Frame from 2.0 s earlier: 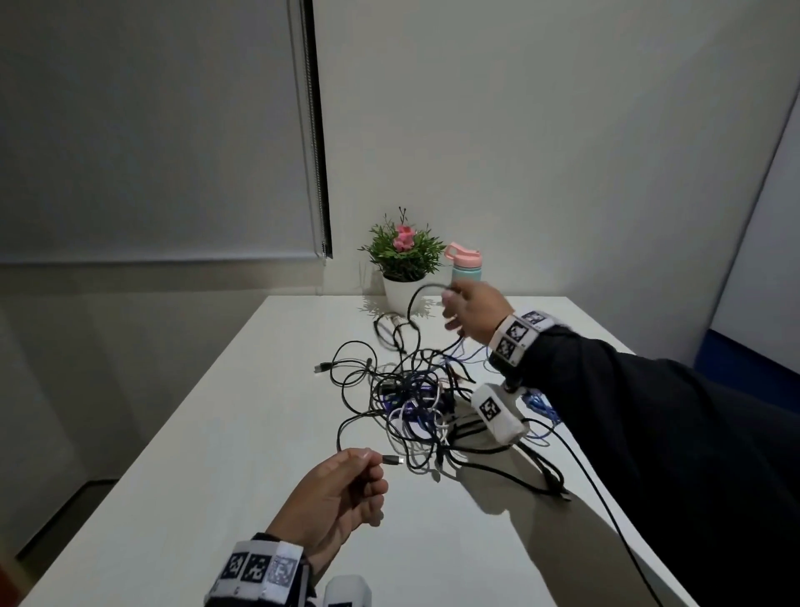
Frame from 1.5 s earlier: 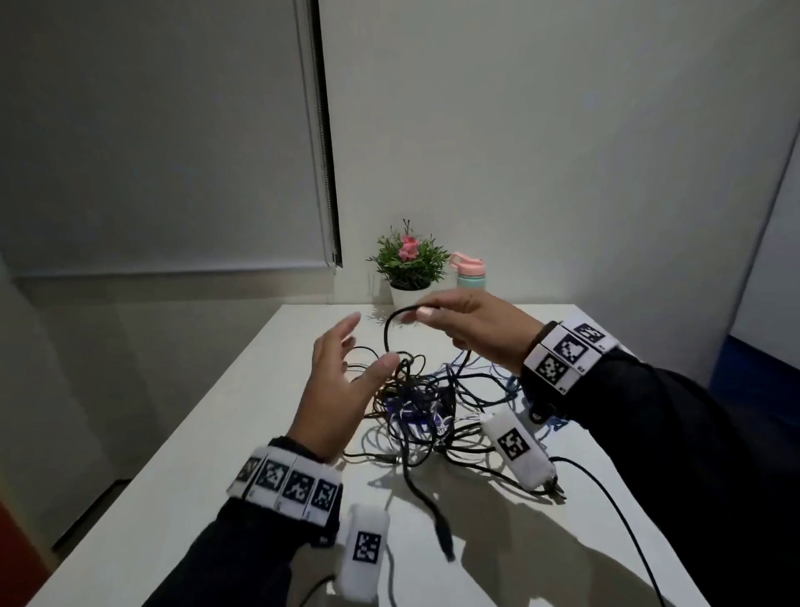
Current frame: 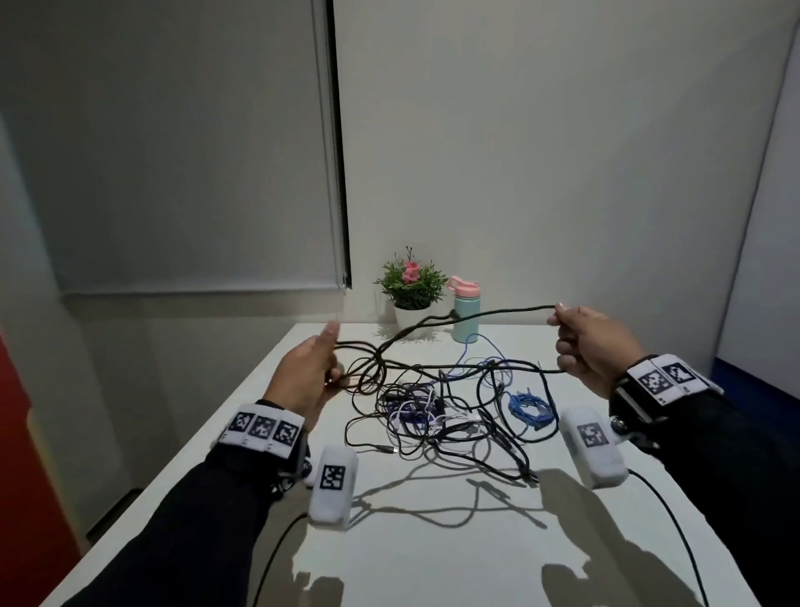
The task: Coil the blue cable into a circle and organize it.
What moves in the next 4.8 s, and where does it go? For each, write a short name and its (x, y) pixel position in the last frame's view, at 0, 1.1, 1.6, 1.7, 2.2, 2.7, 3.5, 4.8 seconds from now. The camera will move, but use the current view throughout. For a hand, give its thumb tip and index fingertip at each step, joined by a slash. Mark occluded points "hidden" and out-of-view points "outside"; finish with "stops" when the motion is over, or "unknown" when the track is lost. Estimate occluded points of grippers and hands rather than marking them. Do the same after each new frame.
thick black cable: (431, 338) (420, 329) (485, 294) (486, 294) (464, 310) (508, 283) (489, 364) (437, 358)
left hand: (335, 319)/(330, 349) (425, 356)/(422, 344) (328, 392)/(337, 391) (338, 401)/(339, 392) (400, 366)/(409, 372) (350, 370)/(337, 352) (363, 384)/(374, 373) (377, 317)/(395, 309)
right hand: (559, 303)/(556, 319) (435, 338)/(433, 339) (540, 270)/(527, 276) (517, 287)/(499, 291) (489, 288)/(476, 299) (511, 289)/(510, 298) (550, 303)/(552, 303) (467, 350)/(476, 294)

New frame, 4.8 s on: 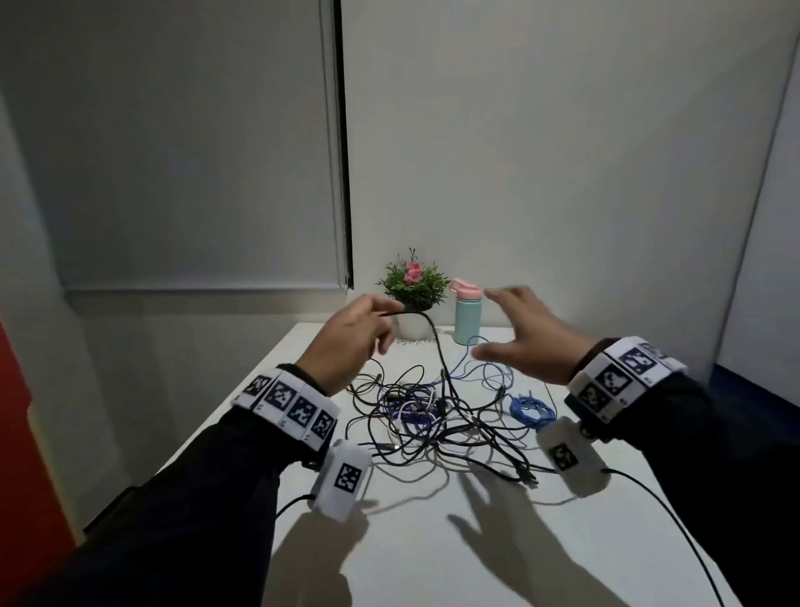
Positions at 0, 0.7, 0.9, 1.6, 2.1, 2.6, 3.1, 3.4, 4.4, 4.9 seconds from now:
thick black cable: (442, 357) (489, 256) (500, 259) (478, 338) (439, 370) (418, 358) (398, 371) (390, 354) (405, 360) (385, 351)
left hand: (381, 316)/(400, 309) (340, 346)/(329, 343) (429, 340)/(408, 320) (371, 354)/(369, 377) (433, 362)/(390, 395) (400, 340)/(420, 351) (389, 295)/(396, 276) (427, 310)/(448, 333) (427, 319)/(442, 381) (403, 301)/(418, 333)
right hand: (471, 350)/(480, 295) (539, 266)/(540, 280) (505, 271)/(510, 280) (547, 306)/(543, 306) (433, 334)/(437, 357) (424, 363)/(436, 374) (397, 402)/(420, 418) (428, 331)/(426, 351) (422, 318)/(448, 334) (412, 321)/(429, 343)

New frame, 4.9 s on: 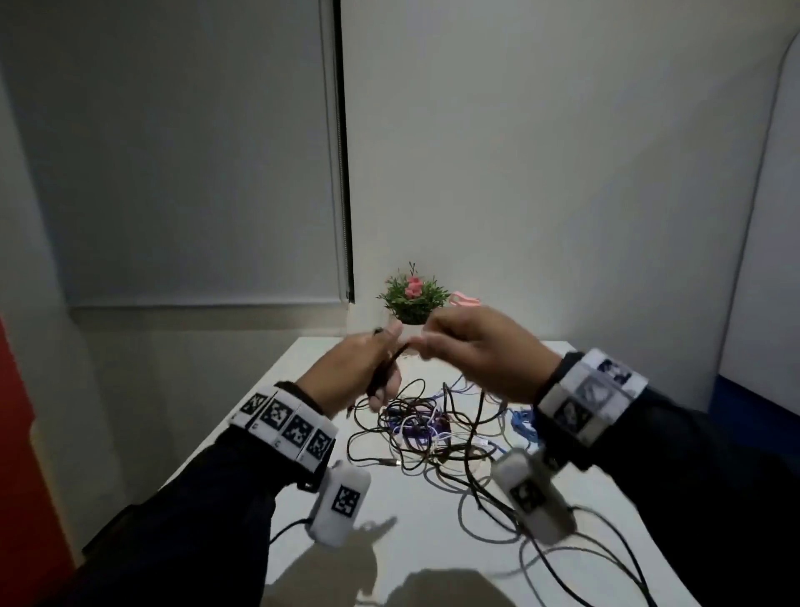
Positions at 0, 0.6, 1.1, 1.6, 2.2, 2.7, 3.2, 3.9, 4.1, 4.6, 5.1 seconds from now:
thick black cable: (385, 367) (381, 353) (381, 348) (407, 356) (429, 398) (425, 376) (428, 375) (425, 371) (419, 386) (405, 382) (400, 402)
left hand: (403, 317)/(418, 348) (396, 329)/(402, 326) (379, 303)/(409, 305) (413, 330)/(397, 365) (420, 336)/(402, 380) (405, 340)/(417, 362) (419, 321)/(425, 357) (404, 334)/(427, 350) (407, 346)/(414, 375) (397, 340)/(397, 366) (427, 396)/(408, 392)
right hand: (411, 337)/(428, 358) (400, 378)/(412, 392) (416, 390)/(407, 399) (447, 312)/(456, 329) (413, 362)/(404, 357) (427, 350)/(436, 346) (434, 375)/(421, 387) (418, 388)/(424, 381) (425, 383)/(431, 399) (454, 364)/(466, 382) (489, 301)/(505, 319)

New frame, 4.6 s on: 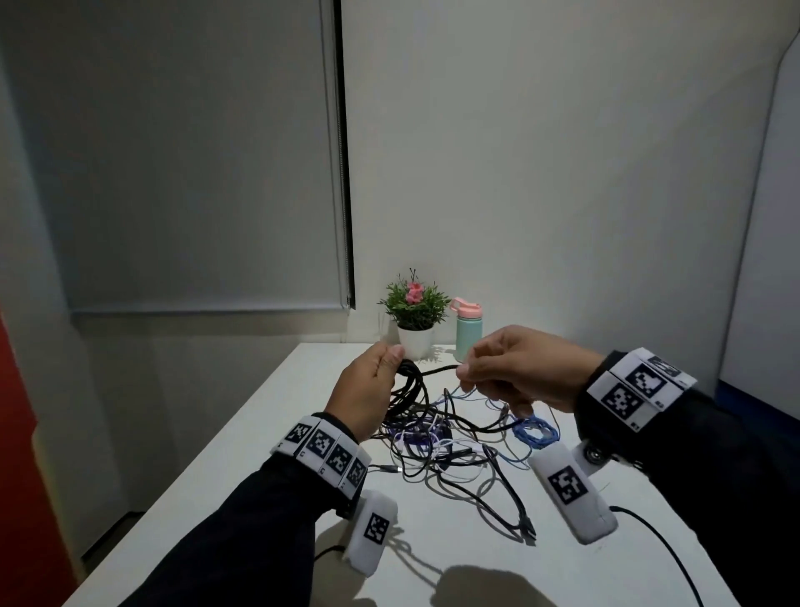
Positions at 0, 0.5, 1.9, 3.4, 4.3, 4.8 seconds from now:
thick black cable: (406, 388) (402, 408) (428, 420) (423, 425) (432, 419) (419, 395)
left hand: (399, 346)/(398, 372) (428, 402)/(409, 398) (431, 397)/(432, 394) (413, 385)/(416, 398) (431, 408)/(423, 396) (418, 380)/(416, 381)
right hand: (455, 371)/(467, 389) (489, 307)/(505, 325) (444, 380)/(437, 369) (431, 403)/(439, 413) (457, 363)/(471, 381) (426, 368)/(442, 392)

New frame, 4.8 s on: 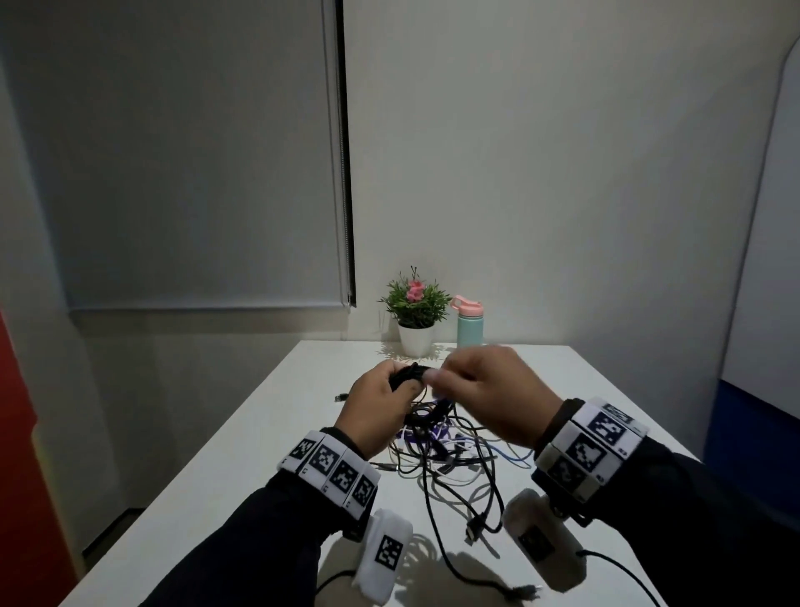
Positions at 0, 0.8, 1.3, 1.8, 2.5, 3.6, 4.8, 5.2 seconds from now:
thick black cable: (420, 394) (420, 404) (421, 405) (425, 423) (419, 401) (421, 431) (413, 452) (391, 435)
left hand: (419, 378)/(418, 380) (408, 377)/(413, 389) (406, 375)/(406, 385) (429, 419)/(424, 409) (418, 390)/(427, 400) (411, 402)/(410, 420) (409, 421)/(427, 426) (383, 408)/(385, 409)
right hand: (428, 367)/(444, 391) (415, 410)/(420, 415) (446, 392)/(449, 397) (453, 372)/(468, 384) (420, 406)/(430, 421) (444, 398)/(447, 415) (430, 443)/(433, 456) (445, 413)/(435, 410)

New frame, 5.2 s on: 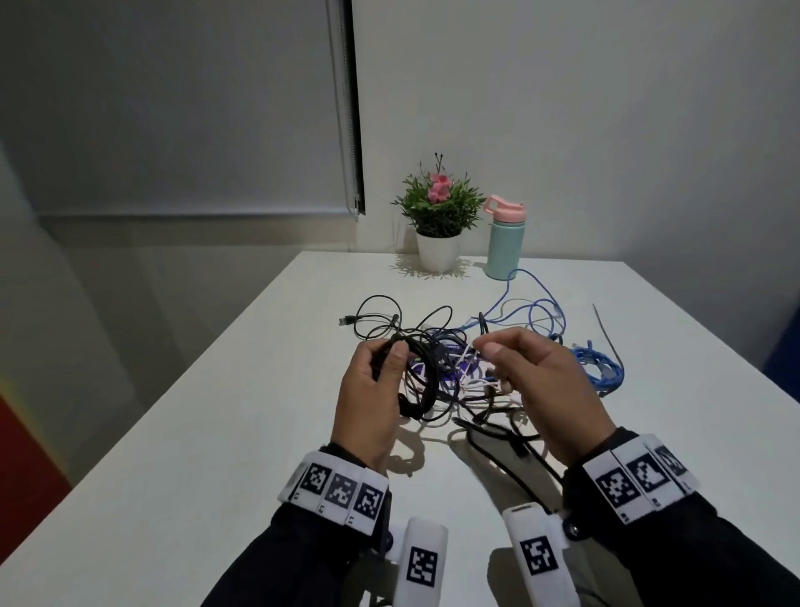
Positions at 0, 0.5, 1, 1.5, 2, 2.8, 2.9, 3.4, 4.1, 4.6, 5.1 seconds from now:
thick black cable: (410, 377) (418, 371) (419, 386) (442, 405) (437, 400) (416, 382) (412, 381) (411, 373) (406, 366) (527, 278) (584, 351)
left hand: (400, 341)/(402, 343) (416, 361)/(400, 334) (422, 395)/(419, 362) (428, 376)/(441, 358) (418, 381)/(429, 362) (408, 366)/(410, 350) (406, 364)/(406, 346) (416, 358)/(401, 325) (401, 349)/(389, 330) (398, 322)/(408, 321) (383, 338)/(403, 350)
right hand: (487, 350)/(474, 346) (422, 374)/(424, 376) (438, 370)/(447, 389) (446, 354)/(450, 366) (458, 348)/(454, 337) (458, 339)/(454, 334) (434, 360)/(432, 365) (430, 375)/(430, 379) (455, 354)/(426, 343) (547, 259)/(546, 295) (599, 342)/(623, 358)

